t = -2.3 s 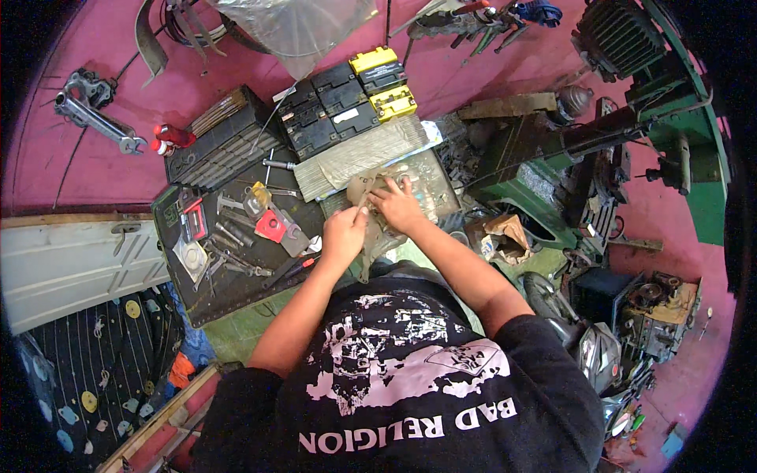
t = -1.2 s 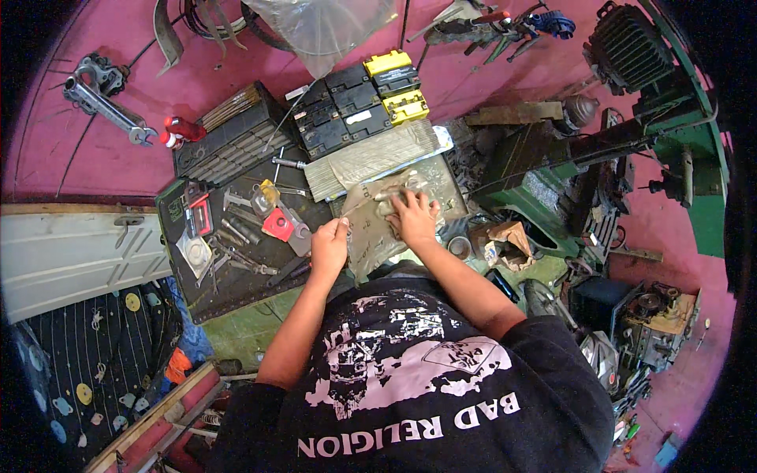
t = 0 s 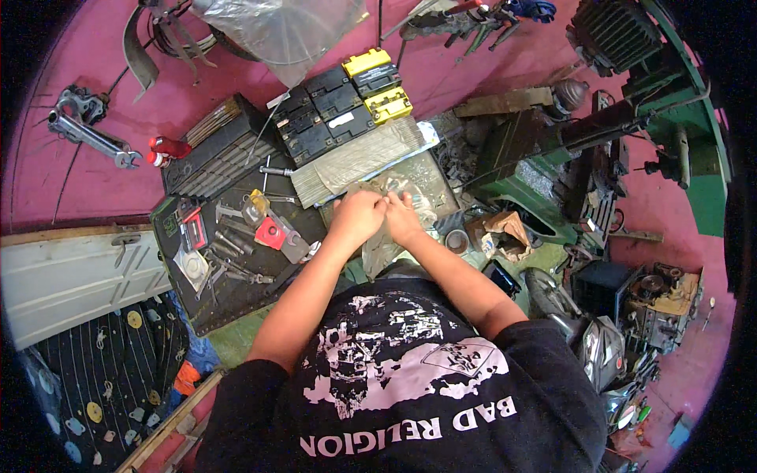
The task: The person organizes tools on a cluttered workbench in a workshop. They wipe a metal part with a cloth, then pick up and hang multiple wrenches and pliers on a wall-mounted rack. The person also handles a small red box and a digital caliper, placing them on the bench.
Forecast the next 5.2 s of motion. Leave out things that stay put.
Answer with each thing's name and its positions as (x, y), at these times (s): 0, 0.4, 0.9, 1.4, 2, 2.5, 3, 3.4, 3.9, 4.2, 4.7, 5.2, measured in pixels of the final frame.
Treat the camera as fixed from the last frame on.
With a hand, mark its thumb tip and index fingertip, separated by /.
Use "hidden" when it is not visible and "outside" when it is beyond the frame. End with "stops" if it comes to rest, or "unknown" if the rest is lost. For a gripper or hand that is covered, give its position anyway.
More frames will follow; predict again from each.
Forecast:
clear plastic bag of parts: (390, 213) (408, 213) (411, 205) (412, 203) (399, 200) (389, 213) (387, 222) (394, 220) (393, 218) (389, 212) (381, 212) (381, 214)
left hand: (386, 199)/(377, 206) (417, 174)/(404, 177) (419, 174)/(409, 171) (406, 190)/(409, 176) (388, 184)/(381, 182) (373, 186)/(362, 199) (372, 203)/(367, 215) (372, 238)/(355, 235) (377, 237)/(377, 236) (373, 230)/(373, 233) (360, 224)/(368, 230) (360, 229)/(362, 237)
right hand: (386, 217)/(381, 208) (404, 244)/(418, 215) (441, 208)/(446, 204) (405, 215)/(425, 185) (401, 222)/(423, 182) (407, 237)/(411, 188) (410, 237)/(403, 193) (420, 244)/(422, 193) (422, 222)/(417, 208) (413, 218)/(405, 210) (392, 235)/(395, 232) (405, 236)/(414, 224)

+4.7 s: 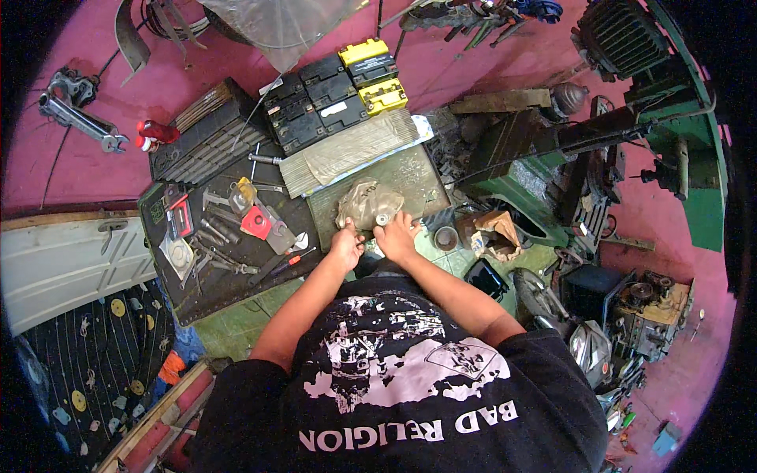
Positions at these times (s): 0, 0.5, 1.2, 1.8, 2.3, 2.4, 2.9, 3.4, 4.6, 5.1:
clear plastic bag of parts: (370, 206) (371, 207) (378, 206) (368, 220) (368, 221) (368, 219) (364, 219) (379, 194) (403, 180) (397, 182)
left hand: (349, 216)/(357, 223) (348, 222)/(350, 230) (378, 187)/(374, 184) (377, 194)/(362, 195) (367, 192)/(352, 199) (365, 190)/(348, 193) (351, 249)/(336, 216) (371, 217)/(352, 192) (393, 209)/(395, 177) (393, 199)/(376, 166)
right hand: (381, 230)/(384, 226) (393, 231)/(404, 219) (367, 226)/(411, 195) (375, 232)/(399, 197) (386, 195)/(387, 193) (387, 197)/(389, 196) (383, 243)/(393, 195) (398, 214)/(405, 171) (426, 184)/(431, 160) (409, 175)/(414, 154)

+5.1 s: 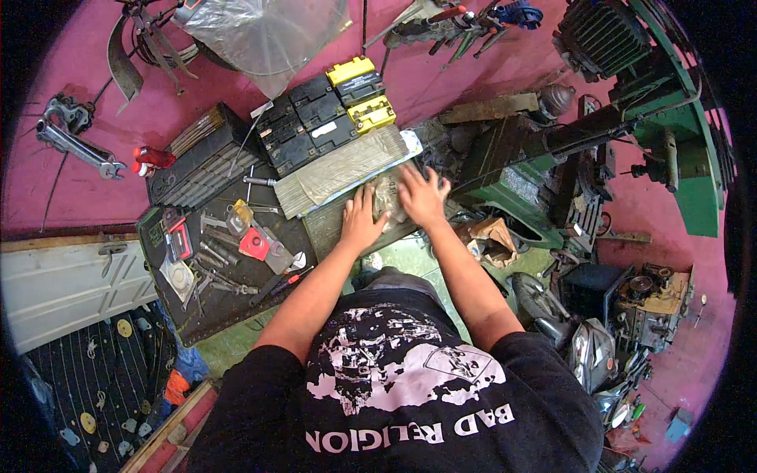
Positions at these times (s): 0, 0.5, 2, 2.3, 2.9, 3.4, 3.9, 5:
dark-handled adjustable wrench: (277, 281) (277, 281) (277, 281) (264, 286) (256, 290) (261, 291) (256, 288) (651, 39)
left hand: (387, 214)/(369, 183) (372, 195)/(369, 196) (288, 288)/(270, 270) (276, 294)/(269, 284) (238, 304)/(235, 294) (268, 301)/(263, 291) (272, 297)/(266, 287) (509, 55)/(510, 37)
right hand: (401, 190)/(405, 169) (384, 213)/(389, 182) (348, 255)/(341, 232) (294, 272)/(301, 248) (305, 266)/(298, 246) (319, 268)/(310, 248) (295, 278)/(282, 266) (628, 81)/(645, 68)

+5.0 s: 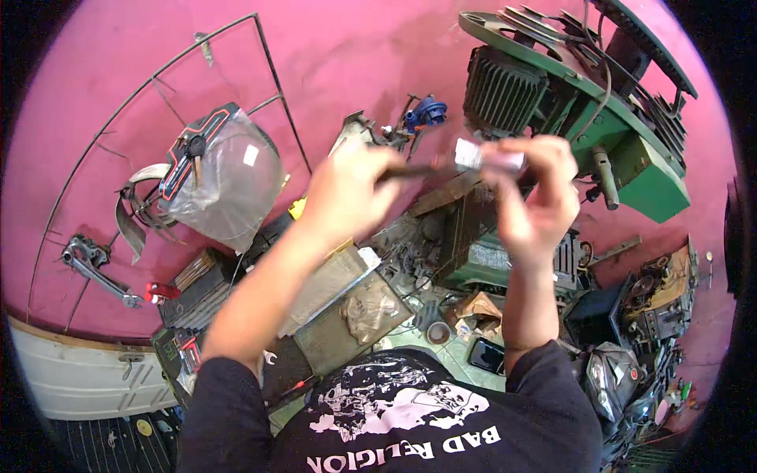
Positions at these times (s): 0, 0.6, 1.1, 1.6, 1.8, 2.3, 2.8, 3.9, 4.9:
dark-handled adjustable wrench: (438, 167) (394, 108) (391, 109) (392, 112) (393, 108) (390, 112) (392, 110) (392, 111) (385, 107)
left hand: (397, 184)/(396, 166) (385, 126)/(387, 117) (380, 129)/(382, 122) (379, 131)/(381, 123) (377, 131)/(379, 123) (368, 132)/(367, 126) (371, 121)/(375, 116) (376, 120)/(382, 114) (366, 144)/(372, 130)
right hand: (491, 168)/(501, 146) (402, 83)/(412, 74) (399, 88)/(410, 86) (401, 92)/(411, 88) (397, 90)/(406, 87) (401, 90)/(409, 85) (404, 86)/(409, 83) (401, 92)/(406, 88) (395, 83)/(403, 80)

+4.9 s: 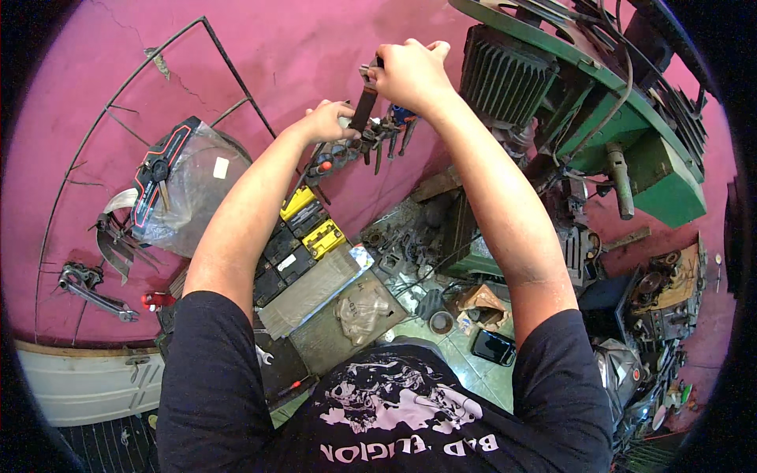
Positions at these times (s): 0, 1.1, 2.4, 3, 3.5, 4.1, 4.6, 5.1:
dark-handled adjustable wrench: (365, 102) (352, 134) hidden hidden hidden hidden hidden hidden
large silver open-end wrench: hidden hidden (249, 348) (268, 349) (275, 365) (264, 372) stops
dull steel combination wrench: hidden hidden (230, 381) (230, 381) (230, 381) (227, 383) (221, 403) (201, 401)
left hand: (353, 139)/(359, 123) (331, 145)/(334, 132) (258, 403)/(242, 394) (249, 394)/(234, 382) (259, 391)/(255, 381) (264, 395)/(257, 387) (227, 403)/(224, 399) (183, 398)/(188, 391)
right hand: (375, 74)/(385, 69) (362, 141)/(361, 129) (287, 362)/(278, 348) (305, 357)/(301, 348) (317, 372)/(313, 363) (275, 380)/(265, 372) (247, 401)/(238, 391) (243, 403)/(239, 395)

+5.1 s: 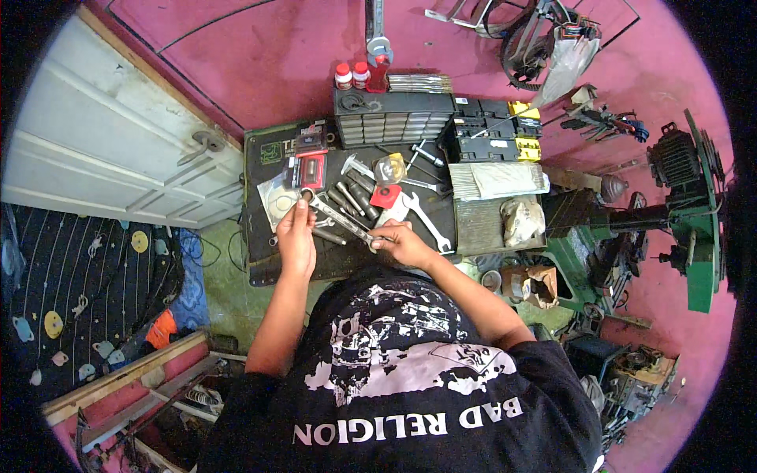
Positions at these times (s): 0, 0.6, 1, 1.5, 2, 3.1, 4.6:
dull steel combination wrench: (338, 218) (366, 207) (389, 183) (399, 116) outside outside (376, 7)
left hand: (302, 204)/(314, 199) (357, 191)/(362, 192) (366, 172)/(376, 171) (384, 105)/(381, 107) outside (360, 40)/(353, 35) (405, 225)/(400, 211)
right hand: (371, 246)/(367, 236) (390, 243)/(376, 236) (417, 237)/(389, 240) (410, 179)/(392, 177) (417, 52)/(397, 40) (373, 60)/(381, 64) (426, 212)/(430, 209)

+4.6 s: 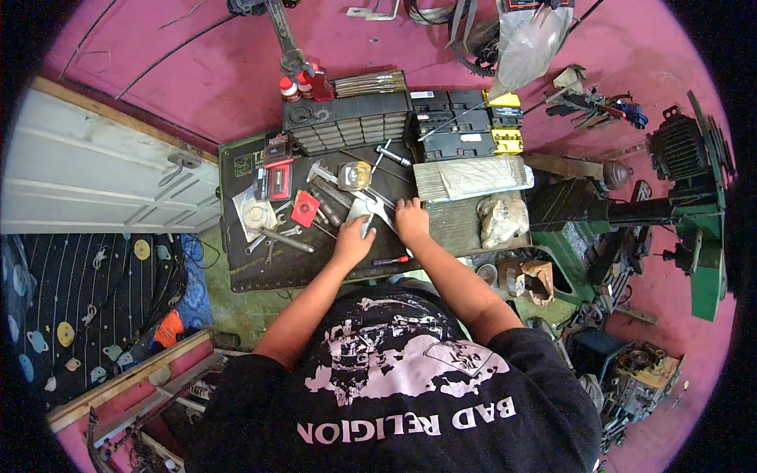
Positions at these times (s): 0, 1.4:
shiny combination wrench: (386, 200) (332, 208)
flat grey rectangular block: (360, 216) (342, 241)
left hand: (373, 230)/(368, 215) (318, 196)/(337, 187)
right hand: (399, 214)/(403, 210) (358, 266)/(348, 227)

